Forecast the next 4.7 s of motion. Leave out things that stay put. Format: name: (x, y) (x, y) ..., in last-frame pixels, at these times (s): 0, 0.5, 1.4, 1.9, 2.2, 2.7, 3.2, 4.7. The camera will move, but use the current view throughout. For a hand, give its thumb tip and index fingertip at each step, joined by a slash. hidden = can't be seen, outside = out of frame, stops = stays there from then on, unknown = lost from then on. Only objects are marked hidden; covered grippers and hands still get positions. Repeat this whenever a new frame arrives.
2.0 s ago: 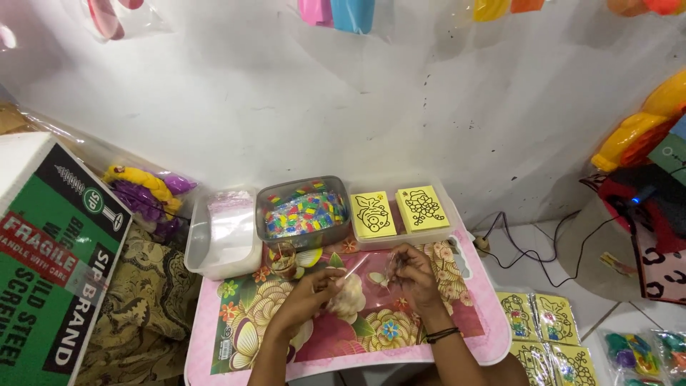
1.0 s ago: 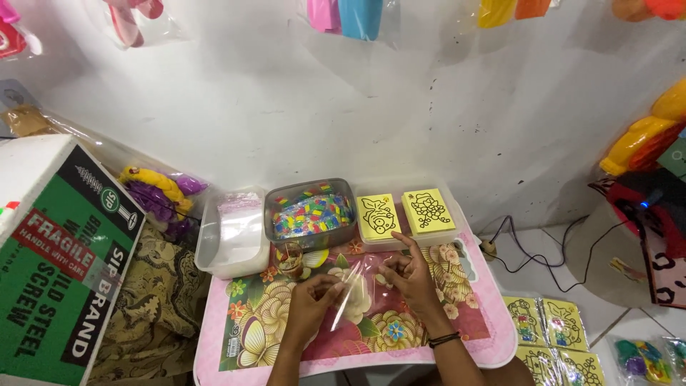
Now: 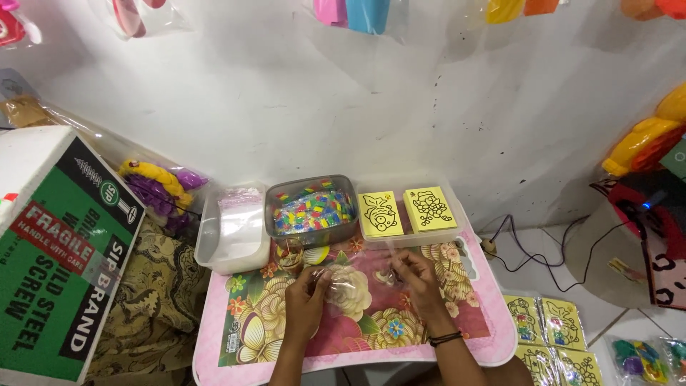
left hand: (328, 273)/(331, 274) (339, 285)/(341, 277) (338, 279)/(337, 289) (336, 278)/(337, 281) (336, 278)/(336, 283) (331, 274)/(334, 284) (333, 276)/(335, 289) (326, 275)/(330, 281)
right hand: (393, 262)/(387, 268) (388, 266)/(376, 268) (393, 259)/(380, 261) (387, 264)/(371, 266) (389, 264)/(370, 259) (391, 263)/(375, 255) (393, 266)/(374, 261) (424, 210)/(423, 210)

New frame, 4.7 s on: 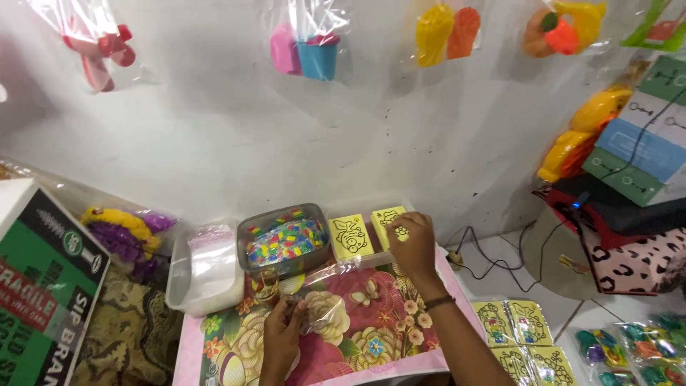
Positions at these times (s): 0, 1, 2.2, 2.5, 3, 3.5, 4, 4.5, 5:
yellow fish picture card: (350, 237) (352, 231) (380, 259) (384, 262) (386, 262) (379, 266) (382, 264) (378, 266) (368, 272)
right hand: (389, 228)/(389, 228) (359, 239)/(370, 235) (386, 269)/(404, 249) (388, 272)/(406, 260) (390, 277)/(406, 258) (386, 279)/(404, 261) (388, 277)/(402, 261) (384, 279)/(399, 263) (379, 281)/(384, 267)

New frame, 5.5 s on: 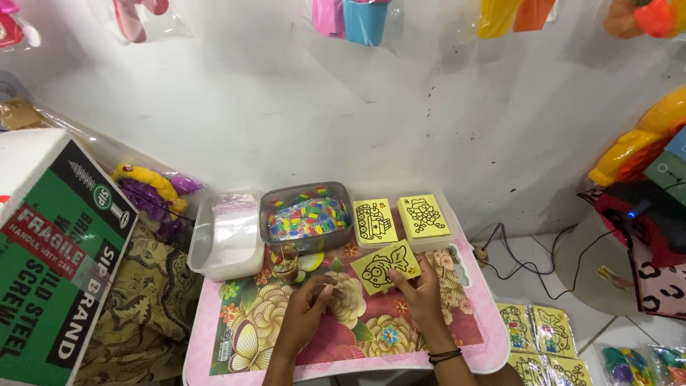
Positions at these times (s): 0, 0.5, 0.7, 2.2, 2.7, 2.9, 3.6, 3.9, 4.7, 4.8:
yellow fish picture card: (386, 267) (363, 274) (361, 278) (352, 285) (353, 281) (351, 281) (346, 280) (344, 280) stops
right hand: (389, 271)/(399, 255) (389, 272)/(388, 271) (388, 272)/(384, 271) (378, 281)/(378, 280) (379, 279)/(379, 279) (379, 280)/(379, 274) (380, 280)/(373, 273) (382, 278)/(373, 272) (398, 270)/(390, 260) (403, 268)/(399, 252)

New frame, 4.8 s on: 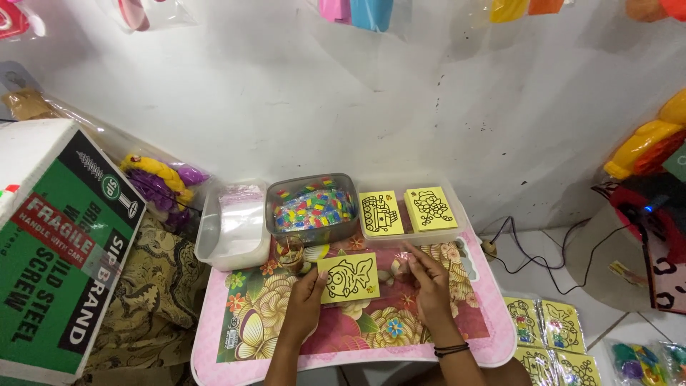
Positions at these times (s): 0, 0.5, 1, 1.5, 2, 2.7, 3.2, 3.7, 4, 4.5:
strip of multicolored packets: hidden hidden hidden hidden (324, 213) (411, 251) (378, 262) (363, 267) (356, 270) (342, 272)
left hand: (327, 273)/(339, 275) (320, 269)/(334, 268) (318, 267)/(332, 266) (318, 263)/(330, 271) (318, 264)/(331, 267) (317, 266)/(330, 263) (323, 269)/(333, 276) (324, 272)/(333, 278) (327, 277)/(340, 270) (339, 280)/(340, 273)
right hand: (410, 261)/(406, 245) (425, 250)/(428, 241) (327, 228)/(325, 225) (300, 226)/(331, 238) (322, 217)/(318, 215) (420, 251)/(421, 248) (391, 264)/(391, 258) (373, 269)/(386, 254) (365, 268)/(378, 277) (358, 273)/(365, 275)

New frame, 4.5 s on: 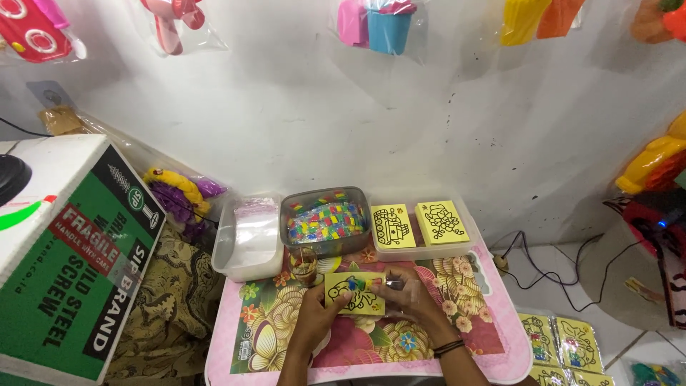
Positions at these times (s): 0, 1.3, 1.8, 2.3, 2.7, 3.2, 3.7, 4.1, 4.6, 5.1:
clear plastic sleeve: (366, 294) (372, 301) (375, 301) (378, 302) (377, 302) (376, 301) (368, 288) (366, 288) (351, 304) (356, 303)
yellow fish picture card: (355, 294) (362, 301) (366, 302) (368, 304) (366, 304) (366, 302) (358, 291) (356, 292) (349, 304) (352, 302)
left hand: (352, 292)/(352, 285) (353, 295)/(357, 304) (358, 300)/(361, 299) (357, 302)/(360, 305) (355, 297)/(356, 310) (353, 295)/(357, 306) (344, 288)/(352, 289) (343, 286)/(349, 291) (342, 286)/(342, 299) (342, 286)/(343, 301)
right hand: (371, 285)/(378, 287) (378, 291)/(372, 287) (373, 290)/(375, 287) (369, 294)/(367, 289) (380, 294)/(370, 295) (374, 287)/(372, 285) (421, 260)/(414, 263) (420, 257)/(421, 252) (321, 284)/(308, 266) (320, 274)/(314, 272)

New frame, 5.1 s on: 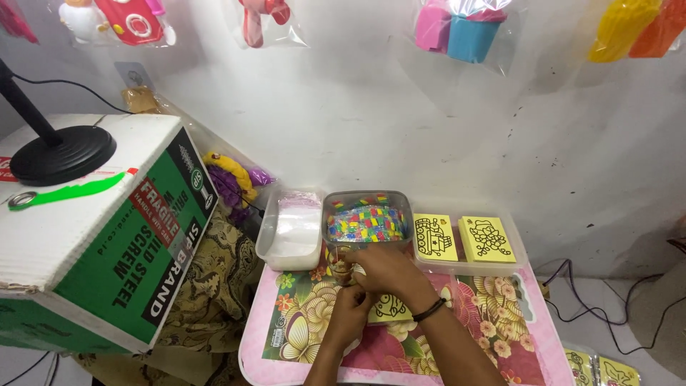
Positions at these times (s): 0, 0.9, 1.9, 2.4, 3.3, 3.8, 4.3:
clear plastic sleeve: (391, 308) (402, 300) (402, 293) stops
thin wooden stick: hidden (371, 252) (446, 289) (450, 293) (449, 302) (448, 303) hidden
right hand: (360, 273)/(353, 271) (373, 251)/(370, 253) (444, 287)/(443, 288) (453, 290)/(451, 286) (447, 301)/(448, 289) (450, 308)/(448, 289) (458, 291)/(449, 281)

